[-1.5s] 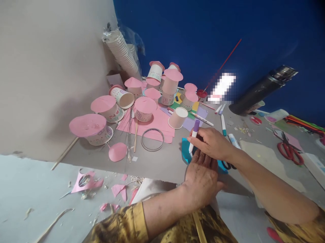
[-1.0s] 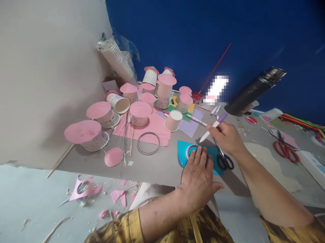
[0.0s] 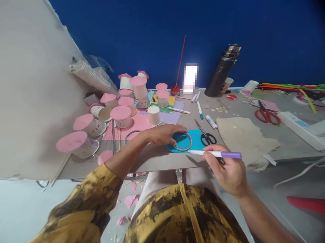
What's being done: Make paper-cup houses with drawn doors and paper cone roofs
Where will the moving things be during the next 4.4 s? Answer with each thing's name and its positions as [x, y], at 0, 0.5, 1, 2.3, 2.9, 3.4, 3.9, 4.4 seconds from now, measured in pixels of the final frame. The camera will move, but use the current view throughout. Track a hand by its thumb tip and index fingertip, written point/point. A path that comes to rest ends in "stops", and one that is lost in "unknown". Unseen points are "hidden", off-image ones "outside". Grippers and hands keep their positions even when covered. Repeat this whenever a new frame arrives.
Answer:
blue paper sheet: [186, 142] [186, 142] [186, 142] [186, 142] [183, 143] [178, 139] [163, 136] [154, 117]
white marker with purple cap: [215, 154] [180, 158] [175, 157] [249, 133] [234, 126] [217, 120] [219, 118] [219, 118]
metal ring: [182, 141] [181, 141] [181, 141] [172, 128] [136, 133] stops
black-handled scissors: [205, 135] [205, 135] [205, 135] [205, 135] [205, 135] [205, 135] [204, 133] [204, 158]
left hand: [174, 144]/[189, 134] [174, 144]/[188, 136] [174, 143]/[187, 135] [174, 136]/[177, 115] [165, 153]/[169, 148] [160, 150]/[162, 146] [146, 140]/[140, 138] [139, 132]/[136, 124]
right hand: [206, 153]/[204, 154] [180, 159]/[177, 156] [177, 156]/[176, 158] [232, 133]/[227, 134] [228, 136]/[224, 120] [221, 128]/[211, 118] [205, 139]/[207, 141] [215, 176]/[191, 174]

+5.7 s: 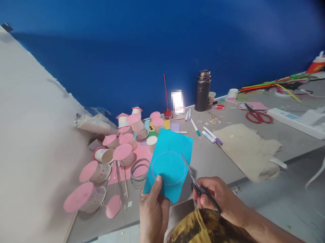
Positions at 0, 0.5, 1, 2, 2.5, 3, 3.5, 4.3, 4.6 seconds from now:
blue paper sheet: [170, 164] [170, 166] [170, 168] [173, 170] [172, 171] [171, 172] [171, 174] stops
black-handled scissors: [197, 186] [198, 187] [198, 188] [200, 190] [200, 190] [201, 193] stops
right hand: [199, 201]/[195, 203] [198, 205]/[199, 206] [197, 207]/[199, 208] [200, 206]/[203, 210] [202, 205]/[203, 211] [201, 209]/[204, 214] [203, 210]/[205, 214] stops

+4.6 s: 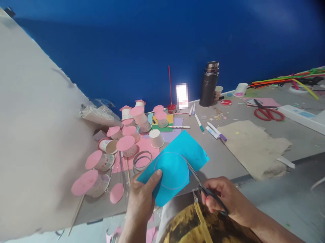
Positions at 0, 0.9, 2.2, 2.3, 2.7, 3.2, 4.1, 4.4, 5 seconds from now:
blue paper sheet: [173, 167] [171, 166] [176, 165] [176, 165] [176, 165] [176, 166] [177, 171] stops
black-handled scissors: [202, 187] [202, 183] [202, 179] [202, 179] [202, 179] [203, 180] [204, 183] stops
left hand: [161, 170]/[162, 169] [158, 165]/[158, 173] [165, 160]/[164, 167] [165, 160]/[164, 168] [165, 161]/[165, 166] [164, 161]/[164, 167] [166, 164]/[163, 172] stops
right hand: [202, 202]/[206, 208] [198, 200]/[208, 202] [201, 193]/[208, 198] [202, 193]/[208, 198] [201, 194]/[206, 199] [201, 194]/[209, 200] [203, 200]/[210, 202] stops

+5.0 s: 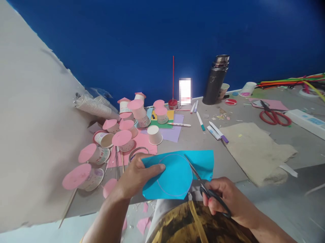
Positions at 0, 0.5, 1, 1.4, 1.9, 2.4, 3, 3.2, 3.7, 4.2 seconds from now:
blue paper sheet: [177, 174] [175, 175] [175, 176] [176, 178] [175, 179] [173, 179] [173, 174] [180, 147] [177, 140] [179, 142]
black-handled scissors: [203, 187] [204, 188] [205, 189] [206, 190] [205, 191] [205, 191] [207, 186] [208, 166] [205, 162] [207, 164]
left hand: [166, 165]/[160, 173] [165, 164]/[161, 173] [165, 164]/[158, 173] [166, 165]/[156, 173] [167, 165]/[162, 173] [168, 167]/[163, 173] [167, 157]/[166, 160] [137, 137]/[159, 134] [179, 140]/[175, 144] [182, 142]/[172, 138]
right hand: [202, 208]/[208, 208] [202, 209]/[209, 209] [203, 209]/[211, 210] [204, 211]/[210, 212] [206, 210]/[212, 213] [204, 211]/[210, 214] [207, 202]/[210, 206] [212, 172]/[206, 185] [209, 169]/[204, 181] [212, 172]/[204, 182]

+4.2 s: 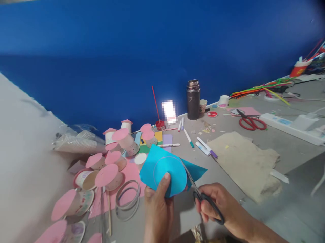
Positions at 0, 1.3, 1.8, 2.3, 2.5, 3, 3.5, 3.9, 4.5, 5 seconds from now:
blue paper sheet: [167, 171] [164, 170] [164, 170] [168, 175] [168, 176] [169, 178] [169, 178] [168, 179] [169, 184] [169, 183]
black-handled scissors: [198, 192] [197, 193] [199, 195] [203, 198] [203, 200] [203, 201] [204, 202] [204, 204] stops
left hand: [168, 171]/[160, 166] [166, 172]/[163, 170] [168, 172]/[163, 162] [170, 179]/[169, 172] [170, 180]/[171, 180] [170, 181]/[173, 183] [169, 182]/[170, 183] [168, 183]/[170, 185] [171, 187]/[175, 186] [170, 187]/[173, 190]
right hand: [201, 204]/[200, 215] [201, 208]/[202, 217] [204, 210]/[204, 221] [211, 214]/[206, 224] [211, 217]/[207, 227] [211, 220]/[207, 228] [211, 221]/[209, 230] [210, 223]/[211, 231] [210, 228]/[213, 234] [209, 226]/[213, 234]

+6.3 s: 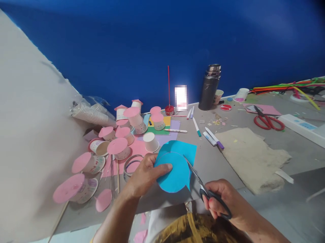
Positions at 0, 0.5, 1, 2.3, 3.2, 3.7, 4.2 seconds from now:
blue paper sheet: [176, 166] [178, 171] [179, 173] [176, 146] [179, 146] [179, 148] [180, 151]
black-handled scissors: [205, 188] [207, 191] [207, 192] [200, 173] [203, 172] [204, 176] [206, 178]
left hand: [175, 164]/[177, 169] [178, 172]/[177, 175] [177, 173]/[176, 177] [182, 153]/[178, 152] [189, 154]/[180, 154] [188, 155]/[181, 162] [189, 158]/[184, 164]
right hand: [210, 203]/[208, 213] [212, 207]/[209, 214] [211, 208]/[208, 214] [202, 183]/[198, 189] [208, 182]/[202, 191] [210, 186]/[203, 195] [213, 192]/[205, 199]

